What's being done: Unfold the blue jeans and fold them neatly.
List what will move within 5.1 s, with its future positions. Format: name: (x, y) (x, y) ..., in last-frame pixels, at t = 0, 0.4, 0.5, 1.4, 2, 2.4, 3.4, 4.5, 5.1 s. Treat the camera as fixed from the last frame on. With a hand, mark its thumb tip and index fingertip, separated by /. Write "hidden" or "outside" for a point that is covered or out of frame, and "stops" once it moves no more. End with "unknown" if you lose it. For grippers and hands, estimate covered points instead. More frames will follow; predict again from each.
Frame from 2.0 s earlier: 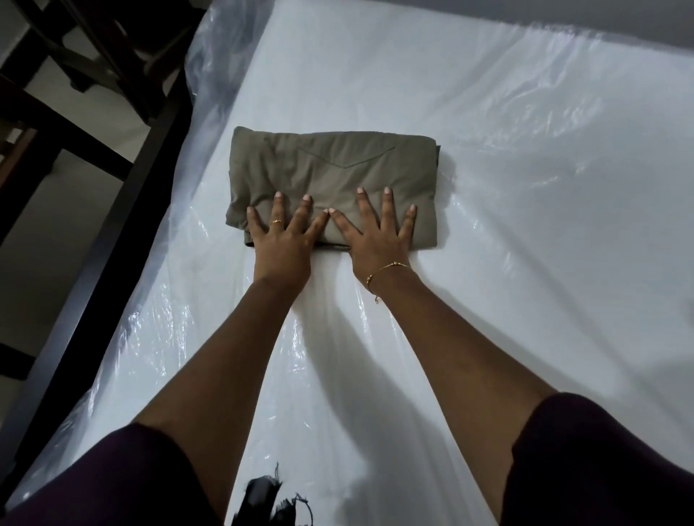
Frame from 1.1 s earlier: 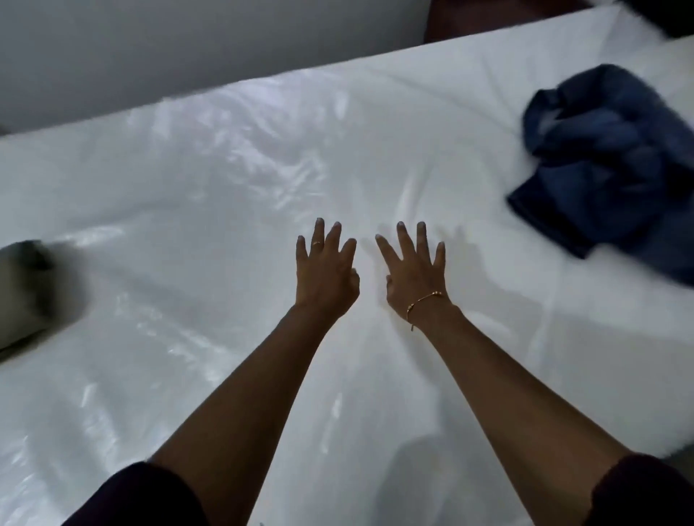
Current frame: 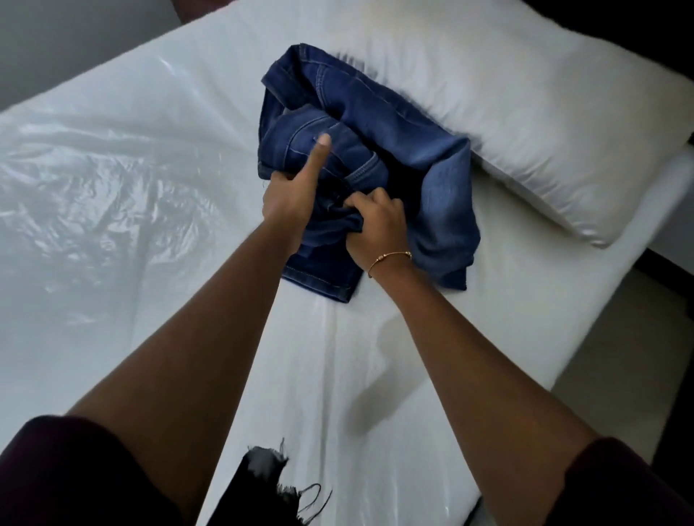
blue jeans: (369, 174) (299, 360) outside hidden hidden hidden hidden hidden hidden
left hand: (336, 141)/(305, 171) (221, 215)/(215, 202) (110, 208)/(133, 200) unknown
right hand: (355, 227)/(344, 209) (256, 330)/(242, 313) (156, 399)/(149, 367) unknown

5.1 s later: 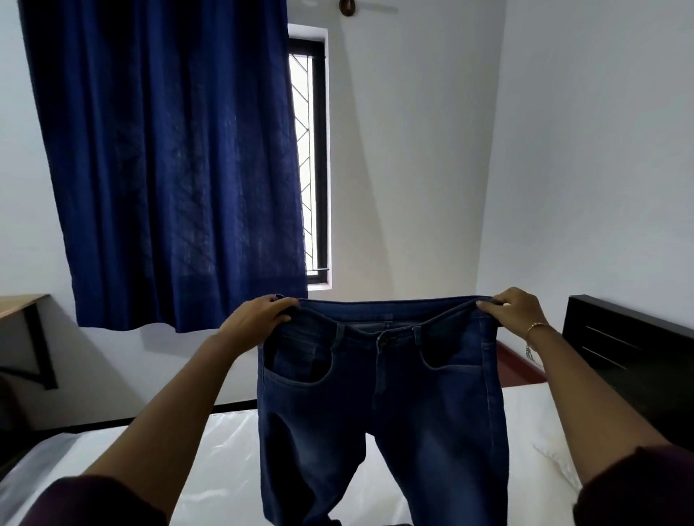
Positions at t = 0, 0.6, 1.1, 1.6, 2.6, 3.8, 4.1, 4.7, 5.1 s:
blue jeans: (382, 418) (371, 414) (374, 420) (364, 449) (366, 424) (460, 337) (460, 331) outside outside
left hand: (287, 313)/(298, 298) (254, 293)/(263, 305) (272, 307)/(274, 304) (350, 299)/(359, 299) (364, 251)/(365, 252) (322, 254)/(325, 254) (302, 311)/(303, 307) outside outside
right hand: (477, 302)/(483, 314) (479, 289)/(476, 298) (460, 300)/(457, 304) (360, 297)/(376, 285) (374, 428)/(376, 414) (520, 274)/(509, 268) (493, 312)/(482, 307) outside outside

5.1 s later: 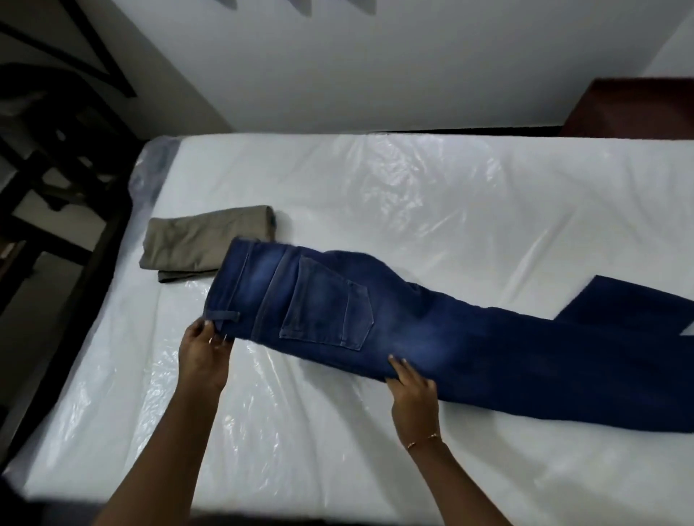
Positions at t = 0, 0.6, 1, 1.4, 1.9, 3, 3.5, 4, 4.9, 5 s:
blue jeans: (455, 347) (402, 365) (396, 366) (372, 364) (376, 365) (462, 354) (538, 354) (515, 348) (536, 371) (532, 368)
left hand: (210, 336)/(213, 327) (195, 391)/(194, 386) (190, 356)/(191, 376) (192, 327)/(191, 343) (272, 332)/(265, 317) (612, 344)/(583, 322) (660, 332)/(647, 329) (636, 327)/(627, 299) (684, 363)/(688, 365) outside
right hand: (400, 388)/(383, 388) (331, 437)/(343, 445) (301, 391)/(302, 394) (273, 364)/(279, 338) (305, 357)/(313, 336) (616, 380)/(655, 394) (676, 366)/(639, 357) outside/(683, 375) outside outside

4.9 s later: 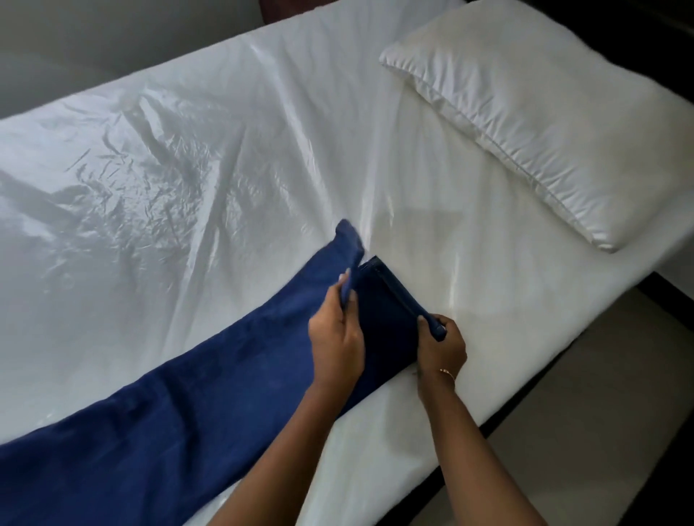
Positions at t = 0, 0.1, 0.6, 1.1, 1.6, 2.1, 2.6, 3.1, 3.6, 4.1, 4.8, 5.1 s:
blue jeans: (184, 423) (176, 424) (188, 444) (196, 433) (227, 405) (192, 442) (98, 503) (82, 519) outside outside outside outside
left hand: (349, 291)/(361, 286) (385, 314)/(383, 292) (430, 361)/(416, 319) (339, 278)/(339, 278) (366, 262)/(366, 261) (354, 315)/(350, 307) (131, 433)/(137, 416) outside outside outside outside outside
right hand: (423, 317)/(426, 317) (421, 320)/(425, 318) (454, 317)/(427, 319) (424, 323)/(429, 321) (429, 323)/(429, 320) (435, 327)/(463, 322) (208, 421)/(202, 390) outside outside outside outside outside

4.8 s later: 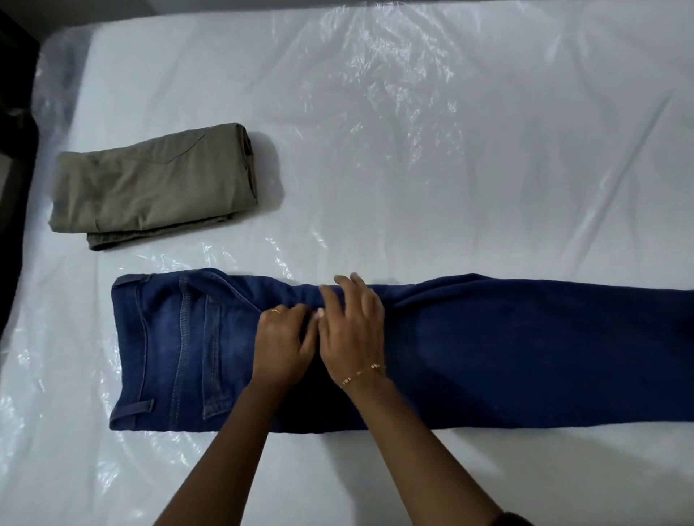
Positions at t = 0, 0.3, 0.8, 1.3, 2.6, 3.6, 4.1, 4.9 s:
blue jeans: (428, 356) (445, 352) (445, 352) (445, 352) (606, 359) (518, 355) (423, 360) (391, 354)
left hand: (316, 311)/(309, 322) (338, 316)/(284, 289) (341, 312)/(277, 277) (478, 304)/(468, 267) outside outside/(653, 297) unknown
right hand: (328, 306)/(328, 290) (347, 330)/(377, 293) (348, 334)/(387, 292) (500, 331)/(511, 308) outside outside (558, 351)/(551, 310) (538, 339)/(550, 307)

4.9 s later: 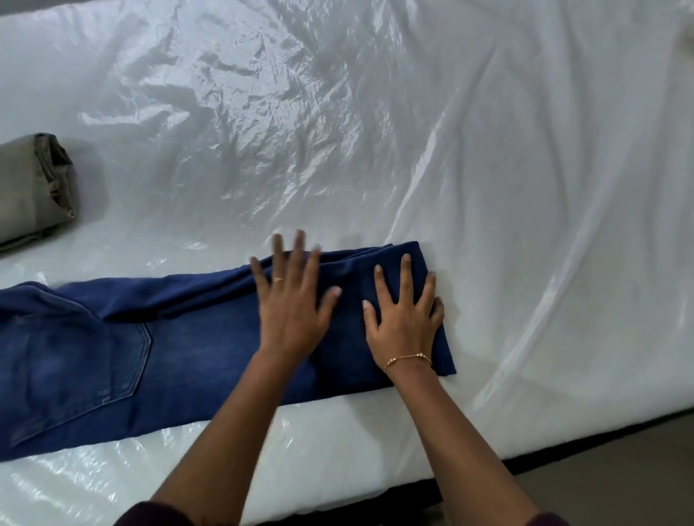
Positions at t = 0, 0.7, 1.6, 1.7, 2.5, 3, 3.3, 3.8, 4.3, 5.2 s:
blue jeans: (195, 347) (121, 357) (117, 361) (112, 364) (114, 360) (114, 360) (99, 364) (47, 366) (8, 369) (53, 362)
left hand: (322, 279)/(296, 242) (309, 308)/(255, 267) unknown
right hand: (370, 305)/(382, 272) (313, 289)/(351, 269) (243, 325)/(253, 301) (251, 318)/(267, 288) (251, 317)/(270, 280) (252, 323)/(290, 282) (244, 324)/(281, 280) (40, 346)/(89, 275) (61, 319)/(98, 305) (151, 334)/(183, 293)

